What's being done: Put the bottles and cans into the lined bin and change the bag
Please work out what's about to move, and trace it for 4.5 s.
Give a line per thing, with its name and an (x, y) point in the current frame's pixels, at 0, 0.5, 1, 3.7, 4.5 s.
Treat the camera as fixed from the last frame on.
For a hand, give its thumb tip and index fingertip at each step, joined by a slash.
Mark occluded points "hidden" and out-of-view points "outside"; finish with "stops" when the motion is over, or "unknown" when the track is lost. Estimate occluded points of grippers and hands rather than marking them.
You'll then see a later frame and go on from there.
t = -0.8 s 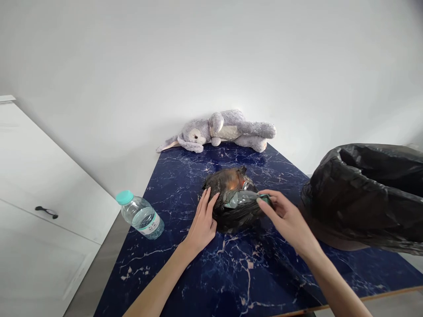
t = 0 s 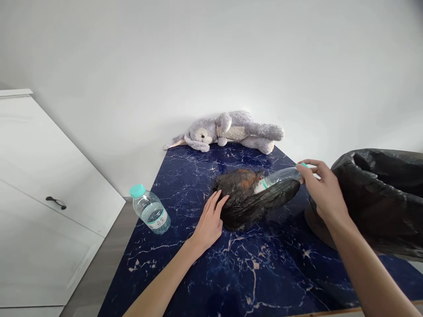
clear plastic bottle with teal cap: (280, 179) (212, 182) (167, 197) (161, 187) (161, 187)
loose black plastic bag: (248, 201) (246, 214) (249, 199) (258, 205) (248, 210)
left hand: (215, 217)/(229, 195) (218, 217)/(227, 198) (222, 217)/(225, 198) (218, 205)/(220, 202) (218, 202)/(220, 204)
right hand: (296, 166)/(296, 165) (218, 173)/(220, 163) (152, 181)/(154, 172) (186, 216)/(185, 199) (251, 186)/(253, 176)

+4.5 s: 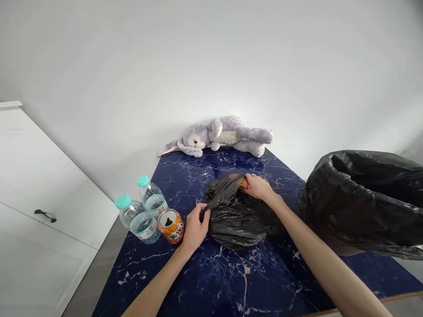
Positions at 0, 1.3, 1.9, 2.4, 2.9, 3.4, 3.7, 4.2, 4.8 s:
orange soda can: (243, 182) (248, 197) (185, 191) (175, 201) stops
loose black plastic bag: (239, 216) (231, 224) (248, 212) (247, 212) (246, 213) (241, 223) (265, 247) (256, 242) (254, 233)
left hand: (209, 209)/(211, 211) (209, 208)/(209, 212) (211, 213)/(212, 215) (211, 214)/(212, 215) (211, 216)/(210, 217) (224, 231)/(228, 243) (221, 218)/(225, 211) (225, 225)/(224, 222) (221, 219)/(225, 208)
right hand: (244, 191)/(245, 181) (262, 202)/(244, 195) (183, 209)/(187, 191) (180, 219)/(177, 199) (181, 216)/(176, 194) (258, 240)/(251, 221) (287, 252)/(284, 250) (271, 246)/(274, 259) (311, 276)/(302, 246)

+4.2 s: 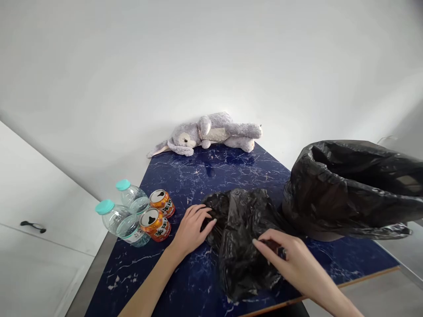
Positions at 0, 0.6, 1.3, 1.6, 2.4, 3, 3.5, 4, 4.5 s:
loose black plastic bag: (243, 238) (243, 229) (242, 225) (241, 222) (232, 209) (232, 200) (236, 199) (223, 228) (226, 220)
left hand: (214, 223)/(213, 220) (209, 218)/(214, 206) (213, 225)/(216, 206) (219, 255)/(220, 214) (197, 218)/(202, 197) (209, 222)/(210, 206) (190, 210)/(199, 204) (199, 212)/(215, 213) (209, 220)/(214, 205)
right hand: (255, 240)/(259, 252) (288, 267)/(278, 239) (260, 279)/(249, 260) (292, 245)/(287, 242) (229, 204)/(227, 191) (224, 208)/(224, 195) (199, 231)/(197, 231) (233, 208)/(234, 213) (223, 248)/(219, 218)

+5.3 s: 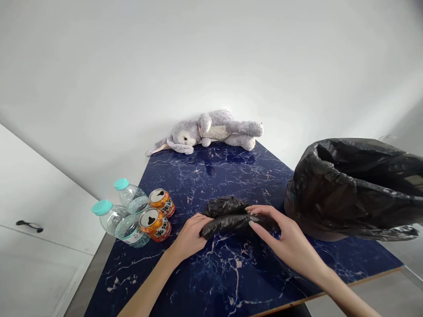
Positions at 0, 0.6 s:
left hand: (212, 228)/(219, 227) (209, 218)/(208, 202)
right hand: (255, 222)/(252, 216) (220, 236)/(213, 217)

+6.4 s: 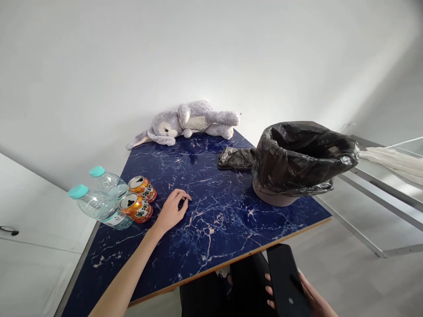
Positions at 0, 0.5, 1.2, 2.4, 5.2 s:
right hand: (298, 270)/(269, 274) (286, 286)/(273, 272) (298, 270)/(275, 270) (302, 263)/(276, 263) (265, 268)/(264, 281)

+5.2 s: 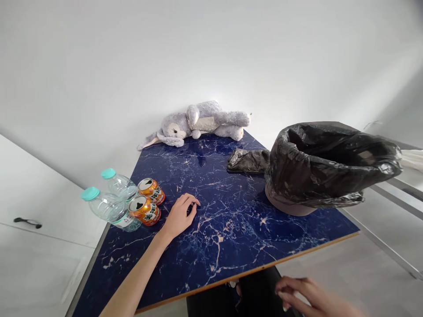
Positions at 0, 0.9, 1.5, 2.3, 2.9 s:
clear plastic bottle with teal cap: (112, 210) (112, 210) (112, 210) (112, 210) (77, 215)
bin lined with a black bag: (324, 167) (324, 167) (324, 167) (262, 181) (224, 190)
left hand: (196, 205)/(199, 206) (195, 203)/(198, 205) (195, 204)/(198, 206) (183, 214)/(190, 210) (74, 203)/(62, 202)
right hand: (280, 284)/(279, 298) (295, 216)/(298, 232) (324, 210)/(321, 227) unknown

